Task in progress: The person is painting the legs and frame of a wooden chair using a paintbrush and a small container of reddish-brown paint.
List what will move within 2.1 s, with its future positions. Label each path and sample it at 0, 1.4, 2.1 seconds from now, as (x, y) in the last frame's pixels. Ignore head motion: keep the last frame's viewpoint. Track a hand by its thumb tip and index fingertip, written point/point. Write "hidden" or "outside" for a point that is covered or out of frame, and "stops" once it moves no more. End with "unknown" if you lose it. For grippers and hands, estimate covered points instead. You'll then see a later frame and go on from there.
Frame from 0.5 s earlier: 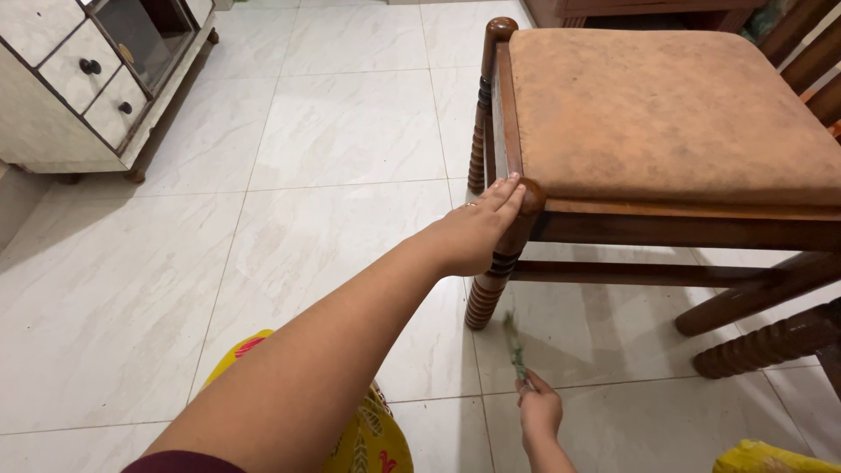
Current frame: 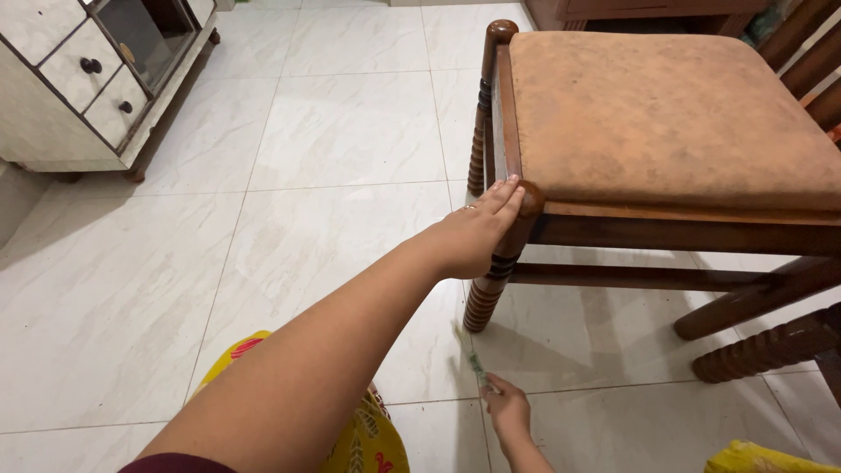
green-handled paintbrush: (473, 360) (838, 164) (773, 161)
left hand: (464, 244)/(519, 187) (526, 229)/(540, 172) (529, 232)/(535, 191)
right hand: (480, 391)/(484, 377) (818, 240)/(823, 225) (713, 206)/(784, 217)

